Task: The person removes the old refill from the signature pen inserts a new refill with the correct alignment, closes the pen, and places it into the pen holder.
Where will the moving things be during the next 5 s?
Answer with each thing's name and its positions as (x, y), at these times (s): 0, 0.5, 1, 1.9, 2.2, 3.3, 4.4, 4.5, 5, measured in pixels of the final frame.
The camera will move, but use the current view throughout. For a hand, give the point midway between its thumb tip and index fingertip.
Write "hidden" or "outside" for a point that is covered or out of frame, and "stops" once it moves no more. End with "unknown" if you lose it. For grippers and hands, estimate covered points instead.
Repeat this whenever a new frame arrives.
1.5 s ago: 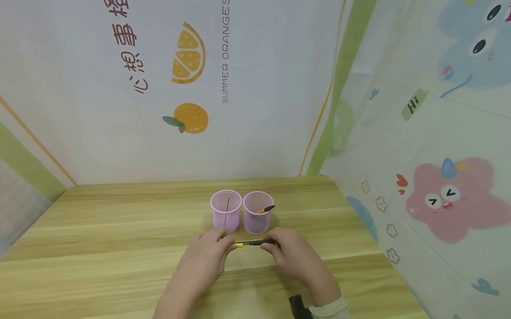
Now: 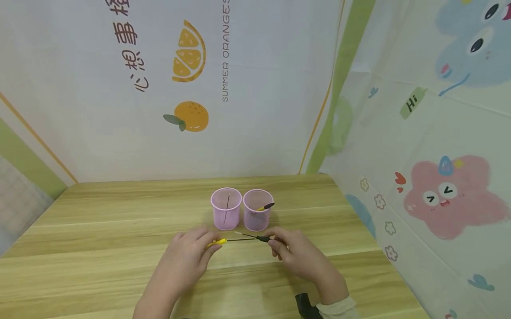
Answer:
yellow pen barrel: (218, 242) (206, 263) (203, 275) (198, 281) stops
black pen grip section: (266, 239) (266, 241) (266, 242) (265, 246) (265, 249) (258, 255) (265, 250) (265, 250) (266, 245)
thin black pen refill: (248, 236) (249, 237) (250, 239) (248, 243) (248, 248) (247, 256) (237, 252) (237, 253) (239, 248)
left hand: (217, 245) (208, 265) (203, 281) (217, 263) (227, 245) (241, 258) (223, 255) (222, 256) (223, 250)
right hand: (261, 243) (262, 246) (262, 247) (262, 250) (261, 252) (256, 258) (262, 253) stops

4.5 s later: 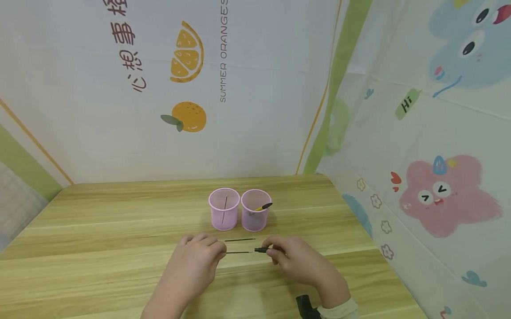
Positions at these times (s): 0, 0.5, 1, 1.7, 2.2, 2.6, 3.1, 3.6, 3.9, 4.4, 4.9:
black pen grip section: (263, 250) (264, 245) (268, 235) stops
thin black pen refill: (236, 253) (236, 250) (242, 249) (249, 250) (251, 239) (243, 241) stops
left hand: (220, 256) (222, 250) (227, 250) (231, 249) (232, 243) (228, 240) (234, 228) (228, 214) (223, 198) stops
right hand: (260, 253) (261, 249) (264, 242) (264, 244) stops

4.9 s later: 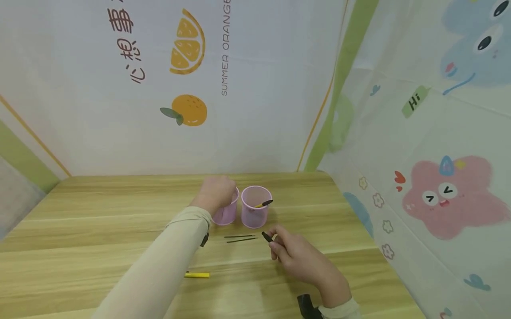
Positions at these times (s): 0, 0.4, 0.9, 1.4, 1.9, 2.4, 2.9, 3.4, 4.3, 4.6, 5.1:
black pen grip section: (267, 237) (269, 236) (269, 237) (268, 239) (267, 244) (265, 249) (263, 251) (267, 249) (260, 254) (259, 256) (263, 249)
thin black pen refill: (230, 201) (235, 194) (240, 187) (241, 213) (243, 240) (244, 251) (251, 254) (252, 253) (250, 259) (250, 256) (251, 251)
left hand: (224, 197) (226, 192) (235, 172) (242, 209) (237, 241) (237, 250) (243, 252) (242, 252) (249, 254) (253, 252) (247, 242)
right hand: (263, 244) (265, 243) (265, 244) (266, 245) (263, 249) (259, 254) (257, 255) (261, 254) (255, 257) (251, 258) (258, 252)

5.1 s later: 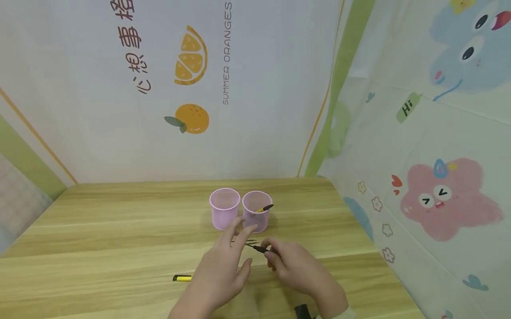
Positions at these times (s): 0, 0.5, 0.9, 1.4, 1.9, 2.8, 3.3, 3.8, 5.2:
yellow pen barrel: (184, 278) (184, 278) (197, 277) (210, 258) (215, 251) (217, 250) (216, 250) (221, 251) (235, 249)
left hand: (248, 244) (204, 270) (189, 281) (204, 265) (212, 255) (214, 255) (213, 255) (221, 257) (231, 252)

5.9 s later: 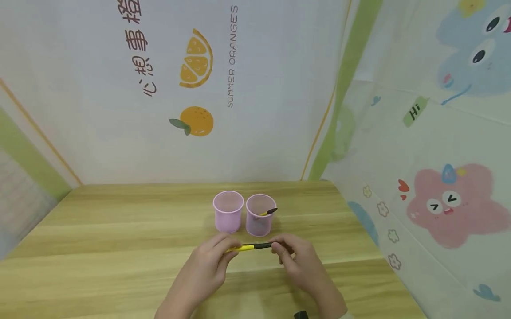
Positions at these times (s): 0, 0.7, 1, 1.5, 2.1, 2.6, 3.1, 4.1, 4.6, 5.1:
yellow pen barrel: (240, 248) (238, 247) (237, 248) (235, 249) (244, 254) (243, 255) (244, 255) (247, 257) (244, 263) (243, 263)
black pen grip section: (263, 245) (262, 246) (261, 249) (260, 249) (264, 254) (261, 254) (267, 254) (267, 257) (266, 262) (262, 263)
left hand: (236, 251) (233, 250) (232, 251) (230, 251) (236, 254) (237, 258) (239, 257) (242, 260) (240, 266) (242, 264)
right hand: (267, 249) (267, 252) (265, 249) (259, 251) (262, 251) (260, 256) (260, 259) (260, 261) (259, 268) (262, 267)

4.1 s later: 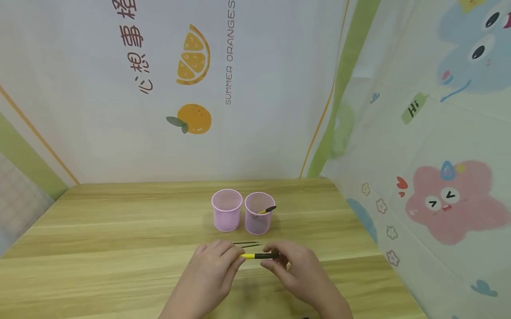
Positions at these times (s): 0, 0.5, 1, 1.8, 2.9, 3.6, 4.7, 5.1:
yellow pen barrel: (246, 256) (243, 261) (242, 262) (252, 263) (251, 266) (249, 270) (244, 267) (248, 268)
black pen grip section: (267, 255) (265, 260) (261, 262) (271, 261) (272, 266) stops
left hand: (241, 258) (239, 265) (241, 263) (247, 267) (246, 269) (244, 272) (238, 269) (240, 271)
right hand: (259, 260) (259, 267) (261, 266) (262, 267) (261, 272) (258, 275) (257, 272) (261, 274)

